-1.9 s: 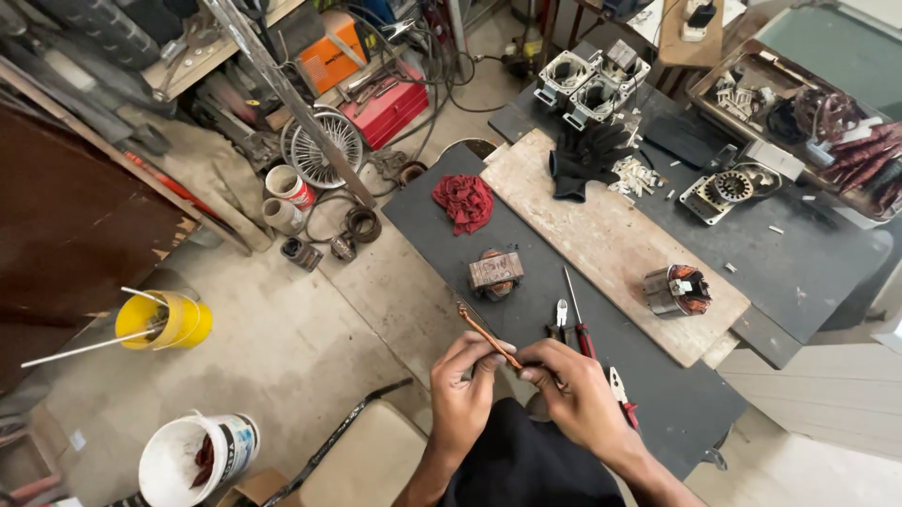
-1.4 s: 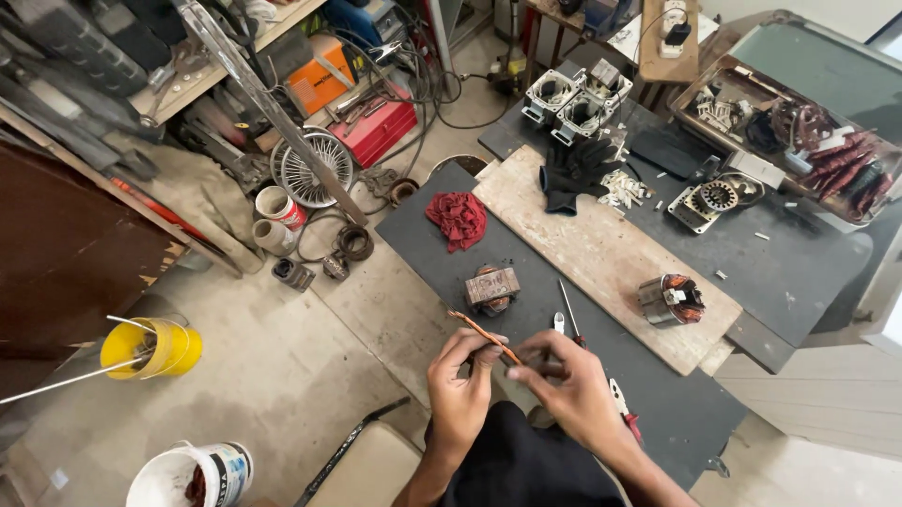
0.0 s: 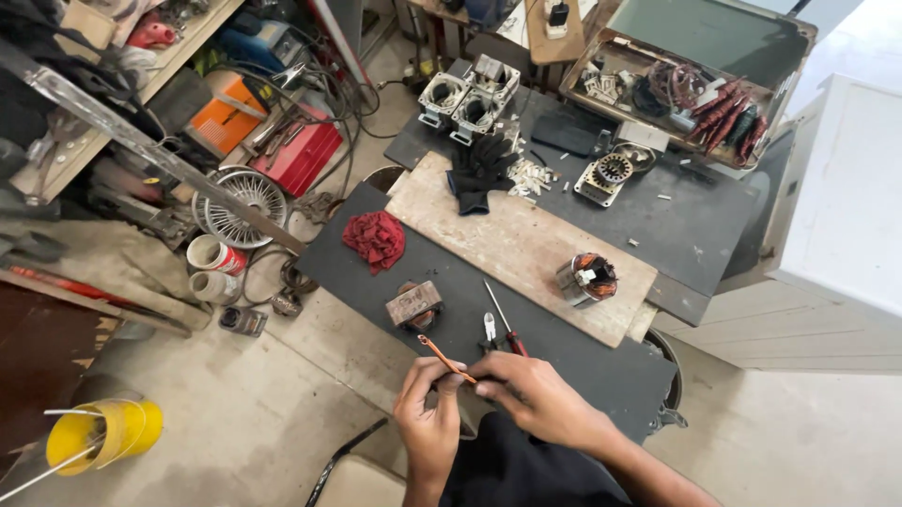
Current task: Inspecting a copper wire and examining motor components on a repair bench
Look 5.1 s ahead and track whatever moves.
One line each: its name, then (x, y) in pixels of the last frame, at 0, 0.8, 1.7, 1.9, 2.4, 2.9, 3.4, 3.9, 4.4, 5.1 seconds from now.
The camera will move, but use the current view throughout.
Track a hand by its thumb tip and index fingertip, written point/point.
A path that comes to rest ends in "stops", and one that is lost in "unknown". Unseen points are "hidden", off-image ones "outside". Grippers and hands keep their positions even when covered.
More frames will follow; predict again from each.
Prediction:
twisted copper wire: (457, 369) (489, 350) (444, 384) (436, 400) (430, 404) (427, 414) (425, 412) (418, 410) stops
left hand: (456, 370)/(462, 374) (493, 346)/(498, 350) (443, 389)/(451, 385) (435, 403)/(445, 398) (430, 409)/(439, 406) (419, 412)/(433, 416) (416, 414)/(426, 412) (415, 413)/(423, 412) (408, 414)/(422, 416) (405, 408)/(419, 405)
right hand: (477, 390)/(471, 378) (508, 360)/(501, 362) (465, 409)/(462, 391) (462, 410)/(459, 404) (455, 420)/(452, 420) (449, 427)/(440, 427) (443, 425)/(449, 414) (447, 427)/(438, 425) (446, 423)/(435, 424) (442, 418)/(439, 420)

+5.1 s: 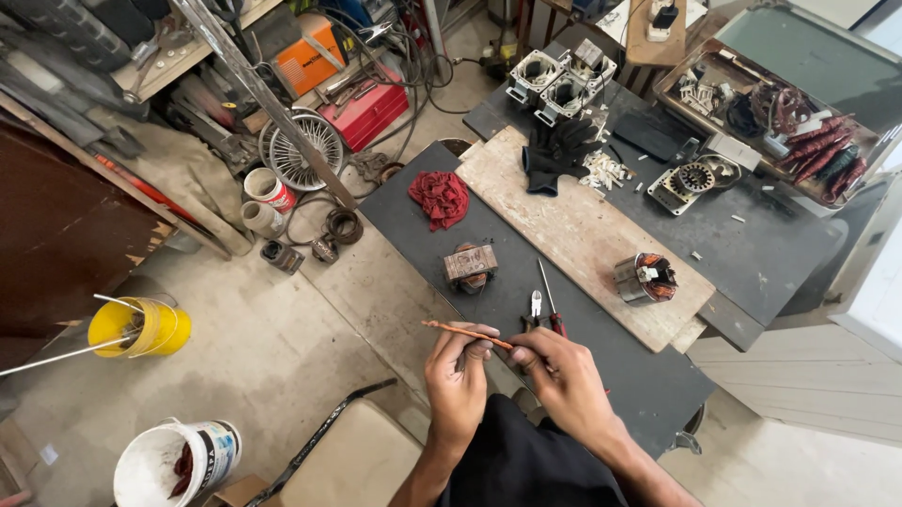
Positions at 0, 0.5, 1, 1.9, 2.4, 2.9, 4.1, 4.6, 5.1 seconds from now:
right hand: (513, 351)/(507, 355) (506, 347)/(511, 341) (509, 353)/(499, 345) (504, 351)/(508, 342) (510, 357)/(498, 365) (512, 353)/(509, 343) (510, 350)/(502, 365) (511, 346)/(504, 343) (506, 346)/(497, 339)

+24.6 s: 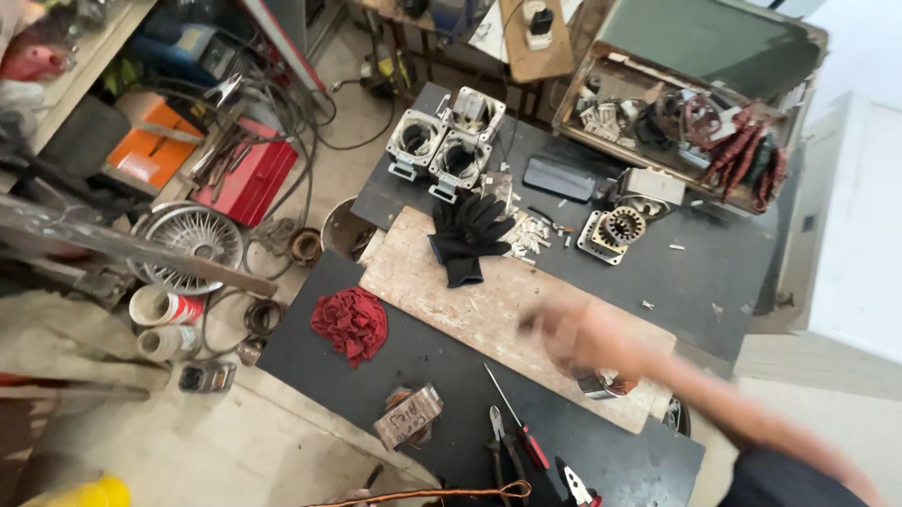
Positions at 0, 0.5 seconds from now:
right hand: (542, 335)/(522, 323) outside

